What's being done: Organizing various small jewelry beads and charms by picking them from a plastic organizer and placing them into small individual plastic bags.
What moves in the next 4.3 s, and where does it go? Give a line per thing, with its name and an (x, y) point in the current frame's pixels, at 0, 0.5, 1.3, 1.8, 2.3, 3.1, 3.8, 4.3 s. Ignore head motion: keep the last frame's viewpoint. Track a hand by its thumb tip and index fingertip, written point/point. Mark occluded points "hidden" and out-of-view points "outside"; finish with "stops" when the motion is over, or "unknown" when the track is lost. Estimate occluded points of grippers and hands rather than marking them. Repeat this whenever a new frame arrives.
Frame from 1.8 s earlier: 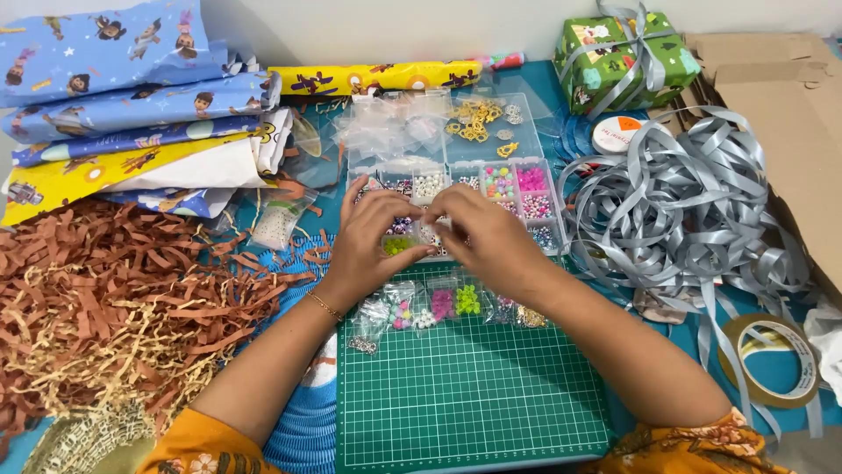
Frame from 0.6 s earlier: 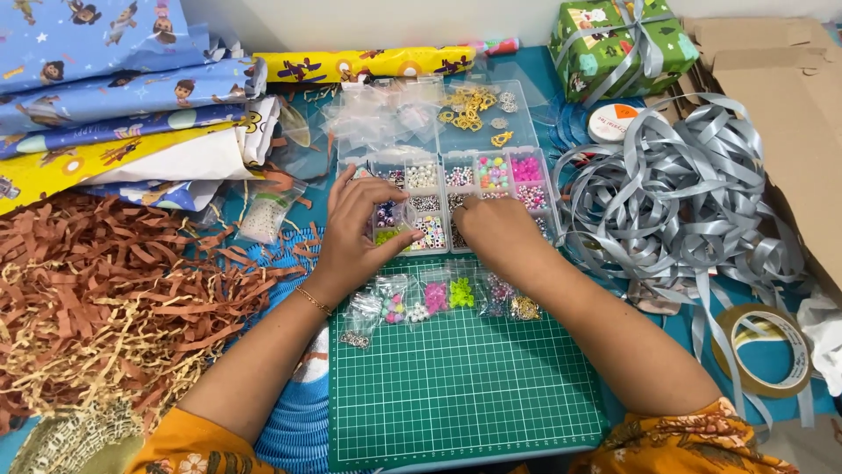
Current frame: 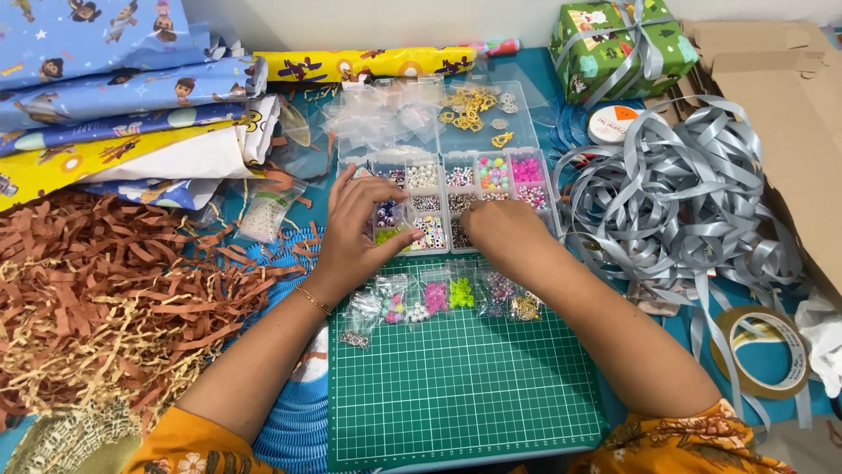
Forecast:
small clear bag with metallic beads: (399, 216) (399, 216) (404, 220) (406, 221) (389, 211) (389, 206) (411, 223) (416, 225)
left hand: (425, 232)/(406, 197) (423, 233)/(405, 197) (426, 236)/(410, 200) (427, 237)/(410, 201) (408, 213)/(398, 192) (410, 218)/(394, 188) (431, 242)/(417, 208) (431, 242)/(420, 211)
right hand: (483, 230)/(475, 233) (482, 228)/(470, 229) (414, 217)/(411, 214) (414, 221)/(414, 218) (477, 219)/(469, 216) (476, 230)/(474, 228) (481, 215)/(469, 215) (469, 219)/(453, 212)

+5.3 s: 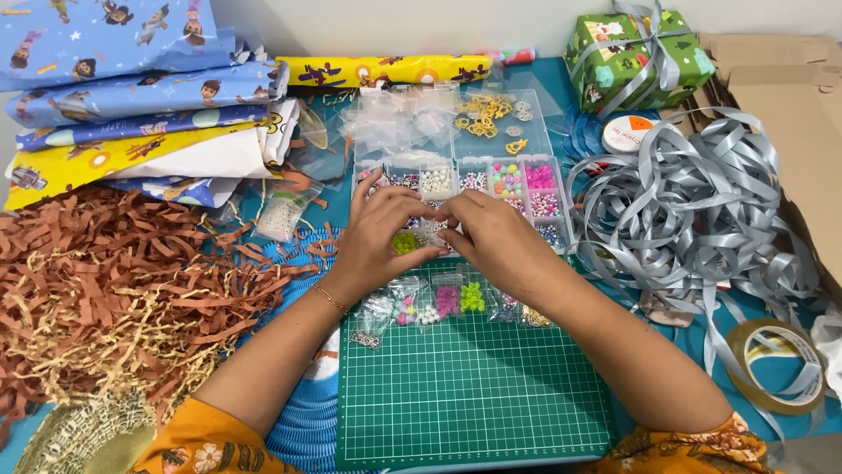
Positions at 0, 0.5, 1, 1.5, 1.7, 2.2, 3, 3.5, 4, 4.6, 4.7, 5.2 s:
small clear bag with metallic beads: (430, 232) (428, 231) (430, 221) (434, 210) (429, 213) (430, 215) (432, 210) stops
left hand: (443, 250)/(434, 216) (441, 247)/(432, 217) (445, 245)/(430, 203) (447, 234)/(431, 176) (451, 228)/(436, 180) (451, 228)/(436, 184) (449, 227)/(432, 186) (449, 229)/(438, 189) stops
right hand: (445, 233)/(438, 216) (443, 236)/(440, 223) (445, 220)/(441, 218) (457, 205)/(450, 204) (438, 215)/(437, 212) (432, 219)/(440, 217) (476, 241)/(475, 233) (488, 234)/(484, 230) (487, 230)/(486, 231) (483, 232)/(479, 228) (483, 236)/(478, 237) (480, 245)/(475, 234)

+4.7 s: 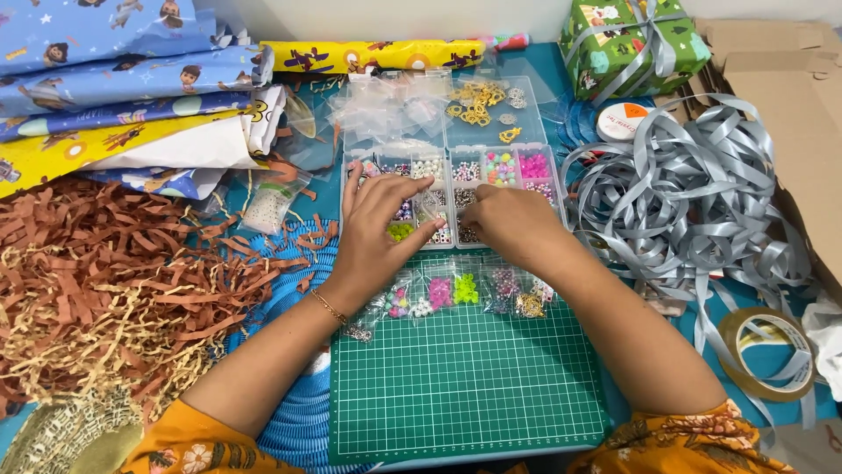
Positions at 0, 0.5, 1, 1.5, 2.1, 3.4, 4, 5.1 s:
small clear bag with metallic beads: (429, 204) (430, 205) (429, 206) (430, 208) (434, 216) (432, 211) (432, 212) (444, 228)
left hand: (443, 222)/(434, 179) (444, 224)/(435, 181) (447, 225)/(438, 183) (448, 225)/(438, 186) (450, 232)/(441, 193) (451, 227)/(437, 188) (451, 228)/(439, 188) (457, 244)/(450, 207)
right hand: (476, 227)/(471, 228) (473, 237)/(468, 225) (466, 238)/(464, 229) (472, 219)/(466, 217) (447, 219)/(434, 208) (477, 230)/(484, 230) (469, 234)/(474, 230) (455, 229)/(456, 221)

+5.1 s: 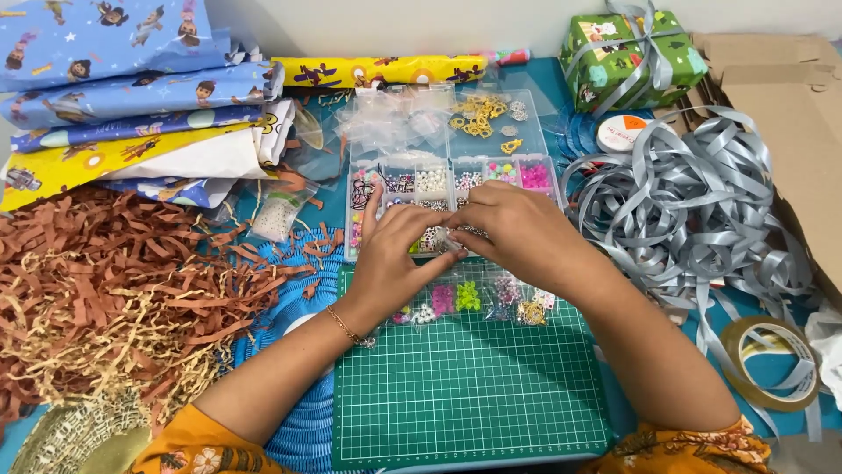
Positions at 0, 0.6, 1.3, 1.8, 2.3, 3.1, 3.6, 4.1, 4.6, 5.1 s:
small clear bag with metallic beads: (446, 237) (442, 232) (444, 241) (446, 239) (395, 331) stops
small empty clear plastic bag: hidden hidden hidden hidden hidden hidden (421, 121) (422, 195) (434, 199) (440, 228)
left hand: (459, 252)/(452, 216) (455, 248)/(447, 206) (445, 230)/(444, 227) (441, 229)/(441, 224) (338, 171)/(351, 155) (363, 168)/(357, 155) (377, 177)/(367, 155) (411, 196)/(411, 197) (424, 209)/(416, 209) (448, 238)/(437, 219)
right hand: (457, 237)/(458, 229) (453, 234)/(454, 230) (453, 233)/(458, 235) (455, 227)/(455, 233) (402, 324)/(403, 321) (450, 140)/(444, 130) (442, 119)/(436, 113) (443, 206)/(433, 194) (462, 212)/(450, 201) (450, 225)/(450, 229)

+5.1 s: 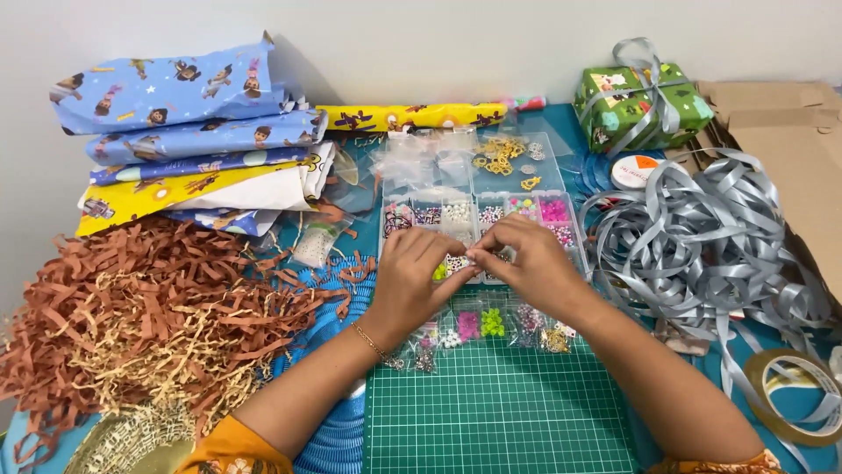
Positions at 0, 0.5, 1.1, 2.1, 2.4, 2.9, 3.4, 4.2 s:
small empty clear plastic bag: (467, 259) (468, 262) (462, 261) (461, 253) (455, 254) (445, 243) (458, 245) (455, 252)
left hand: (474, 269)/(464, 252) (468, 261)/(463, 253) (452, 262)/(444, 264) (466, 262)/(462, 233) (465, 258)/(465, 233) (452, 242)/(449, 223) (458, 251)/(451, 232) (469, 273)/(475, 239)
right hand: (476, 257)/(476, 261) (471, 258)/(479, 260) (471, 251)/(481, 259) (463, 267)/(462, 253) (457, 268)/(455, 264) (471, 251)/(455, 241) (473, 254)/(467, 256) (468, 264)/(465, 258)

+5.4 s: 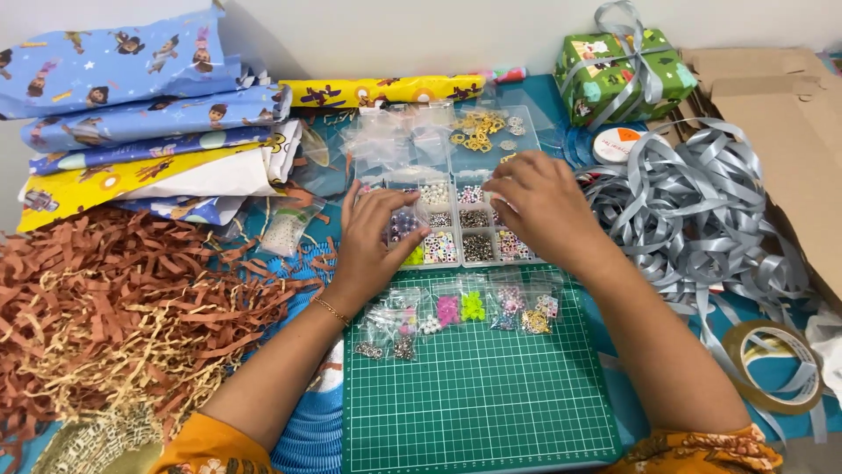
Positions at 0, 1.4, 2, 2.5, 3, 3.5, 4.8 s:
small empty clear plastic bag: (409, 217) (408, 219) (408, 217) (408, 217) (407, 214) (409, 207) (360, 184)
left hand: (431, 231)/(419, 196) (429, 229)/(420, 198) (428, 227)/(419, 197) (429, 229)/(418, 199) (427, 227)/(415, 198) (420, 222)/(405, 190) (368, 194)/(350, 168)
right hand: (497, 203)/(488, 189) (526, 201)/(518, 186) (527, 203)/(521, 198) (524, 217)/(511, 218) (520, 222)/(509, 218) (522, 211)/(507, 209) (410, 188)/(409, 185)

